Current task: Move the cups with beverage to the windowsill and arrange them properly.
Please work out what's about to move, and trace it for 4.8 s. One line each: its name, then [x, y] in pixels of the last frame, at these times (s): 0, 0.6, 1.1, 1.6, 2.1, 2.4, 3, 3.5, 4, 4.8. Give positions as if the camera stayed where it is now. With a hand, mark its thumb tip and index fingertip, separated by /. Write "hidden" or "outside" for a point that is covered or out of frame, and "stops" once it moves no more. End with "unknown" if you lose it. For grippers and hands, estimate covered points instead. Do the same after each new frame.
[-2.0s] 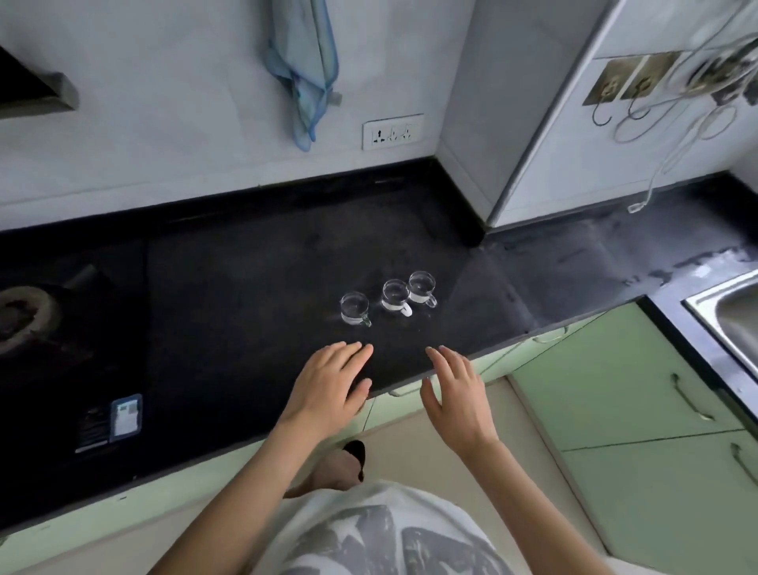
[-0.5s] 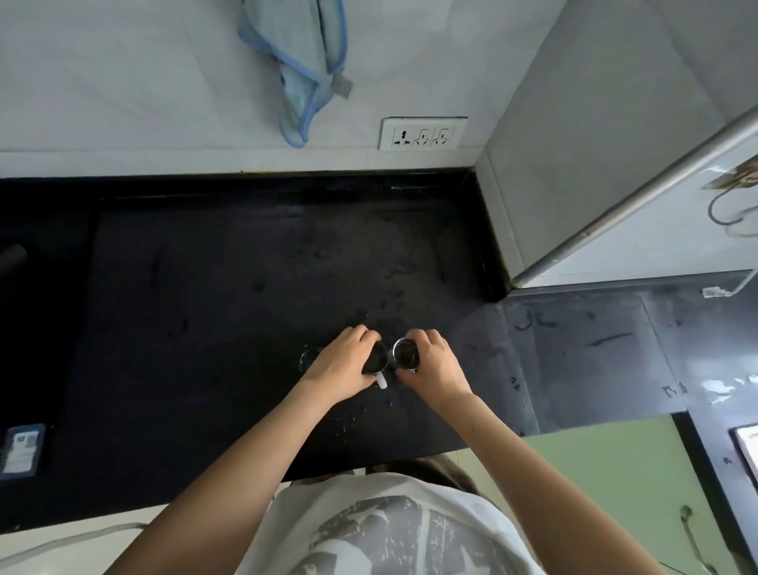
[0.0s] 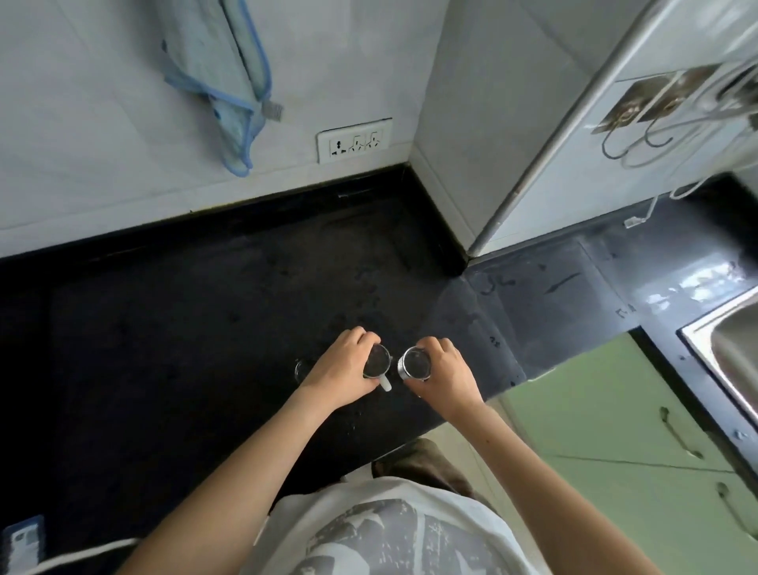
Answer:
small glass cup with white handle: [377, 362] [471, 423] [674, 527] outside outside outside outside outside outside outside
small clear glass cup: [416, 364] [523, 463] outside outside outside outside outside outside outside outside
left hand: [380, 377]/[379, 338] [474, 443]/[484, 403] [674, 545]/[690, 508] outside outside outside outside outside outside outside
right hand: [404, 375]/[416, 344] [503, 467]/[529, 440] outside outside outside outside outside outside outside outside

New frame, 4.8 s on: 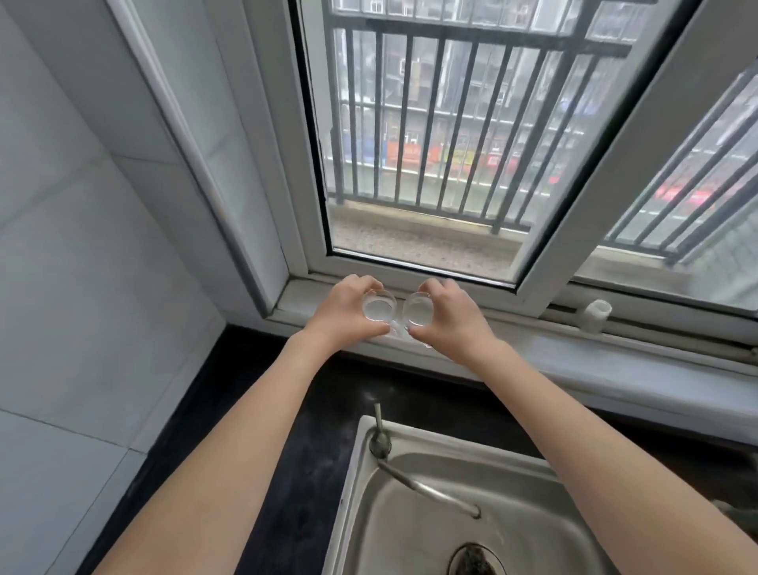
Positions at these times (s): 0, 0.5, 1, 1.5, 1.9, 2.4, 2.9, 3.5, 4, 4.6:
small clear glass cup: [418, 312] [407, 304] [405, 302] [407, 308] stops
left hand: [388, 327]/[384, 290] [378, 316]/[370, 282] [380, 318]/[373, 278] [366, 317]/[368, 294] [357, 566]/[363, 507] outside unknown
right hand: [409, 326]/[419, 294] [398, 317]/[407, 287] [397, 316]/[407, 280] [419, 312]/[427, 293] [456, 535]/[459, 468] outside outside unknown

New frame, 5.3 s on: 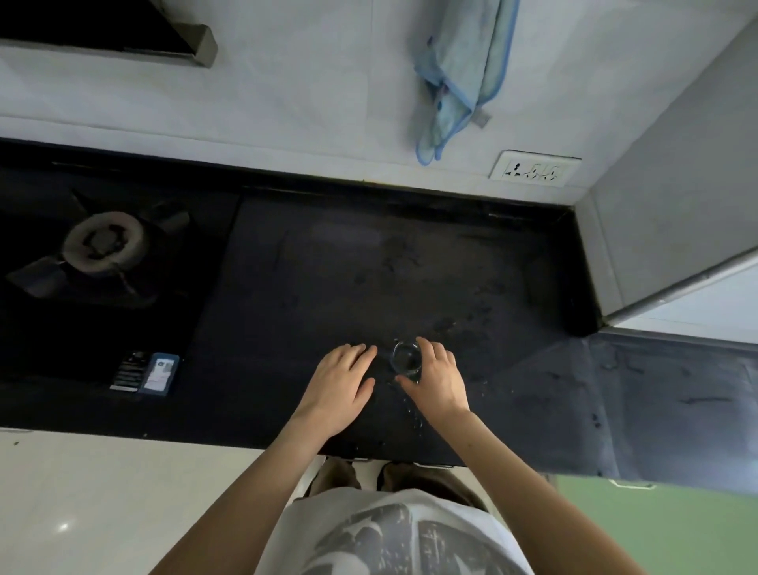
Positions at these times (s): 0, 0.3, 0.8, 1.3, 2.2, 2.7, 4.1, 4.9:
small clear glass cup: [406, 358] [407, 359] [418, 359] [473, 396] outside outside outside outside
left hand: [371, 375]/[373, 341] [366, 370]/[369, 337] [378, 348]/[383, 324] [449, 367]/[468, 378] outside outside outside outside
right hand: [397, 375]/[420, 336] [397, 368]/[418, 343] [402, 368]/[430, 348] [455, 392]/[489, 396] outside outside outside outside

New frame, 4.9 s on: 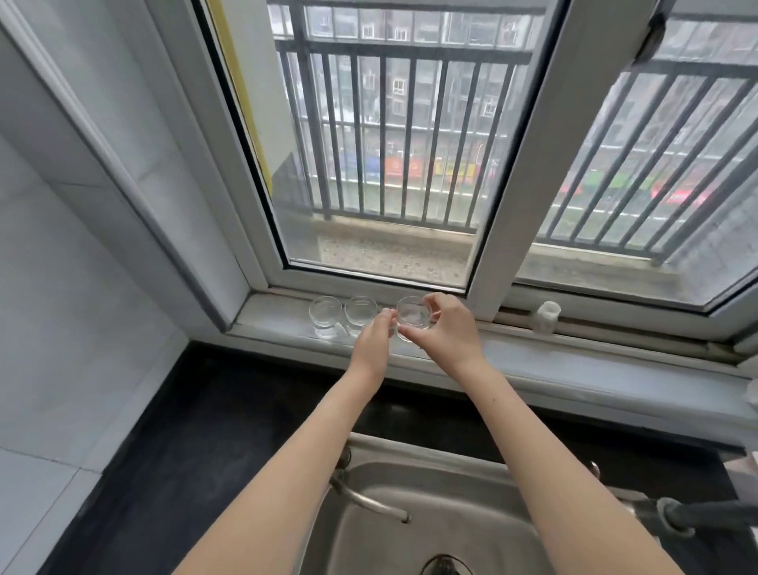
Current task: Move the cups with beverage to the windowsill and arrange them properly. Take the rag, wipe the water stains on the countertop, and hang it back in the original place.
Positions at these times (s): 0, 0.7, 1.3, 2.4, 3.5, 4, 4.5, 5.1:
small clear glass cup: [413, 315] [405, 323] [405, 325] [354, 477] hidden hidden hidden hidden
left hand: [387, 311]/[405, 314] [387, 318]/[399, 323] [393, 324]/[392, 317] outside unknown
right hand: [398, 326]/[419, 303] [391, 332]/[411, 311] [400, 320]/[418, 297] outside unknown

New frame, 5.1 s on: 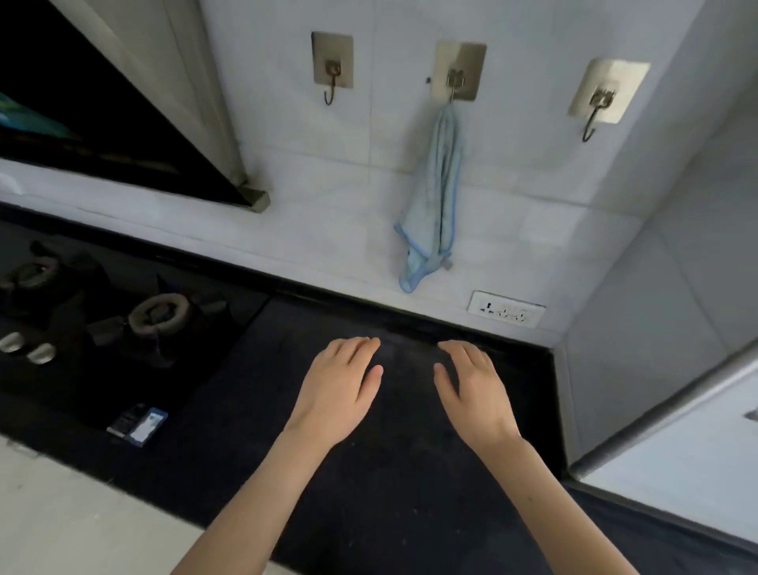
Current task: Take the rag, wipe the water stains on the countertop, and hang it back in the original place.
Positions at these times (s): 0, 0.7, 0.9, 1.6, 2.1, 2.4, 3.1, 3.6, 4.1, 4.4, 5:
light blue rag: [431, 207] [431, 207] [430, 209] [432, 196] [384, 350] [358, 437] [356, 473] [378, 423] [404, 366] [405, 366] [359, 486]
left hand: [377, 363]/[375, 337] [431, 128]/[420, 113] [438, 140]/[429, 147] [414, 125]/[411, 153] [343, 295]/[328, 312] [327, 371]/[300, 382] [336, 469]/[345, 434] [369, 404]/[375, 380] [398, 351]/[401, 331] [395, 353]/[400, 334] [345, 491]/[354, 451]
right hand: [440, 366]/[441, 346] [457, 150]/[473, 131] [451, 157]/[457, 154] [461, 141]/[457, 158] [437, 317]/[436, 338] [408, 394]/[408, 412] [349, 467]/[362, 435] [378, 405]/[385, 382] [402, 352]/[410, 335] [404, 355]/[411, 338] [359, 492]/[366, 457]

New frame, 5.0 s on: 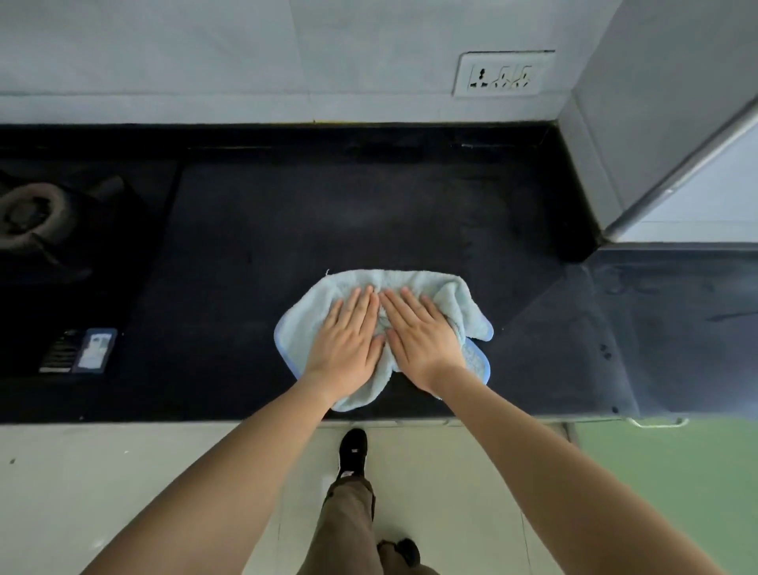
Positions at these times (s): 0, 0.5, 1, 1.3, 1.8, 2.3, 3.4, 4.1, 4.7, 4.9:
light blue rag: [381, 330] [445, 367] [455, 250] [461, 200] [467, 180] [498, 251] [299, 371] [287, 235] [283, 177] [273, 182]
left hand: [377, 331]/[371, 292] [445, 367]/[435, 323] [457, 242]/[449, 212] [463, 190]/[456, 166] [471, 169]/[463, 147] [502, 248]/[500, 216] [288, 375]/[288, 337] [278, 230]/[274, 202] [277, 166]/[274, 145] [260, 177]/[263, 154]
right hand: [391, 329]/[385, 294] [456, 361]/[448, 323] [463, 243]/[459, 214] [469, 193]/[467, 168] [478, 171]/[476, 148] [514, 250]/[515, 226] [305, 363]/[299, 324] [289, 224]/[287, 199] [285, 164]/[287, 146] [274, 170]/[279, 150]

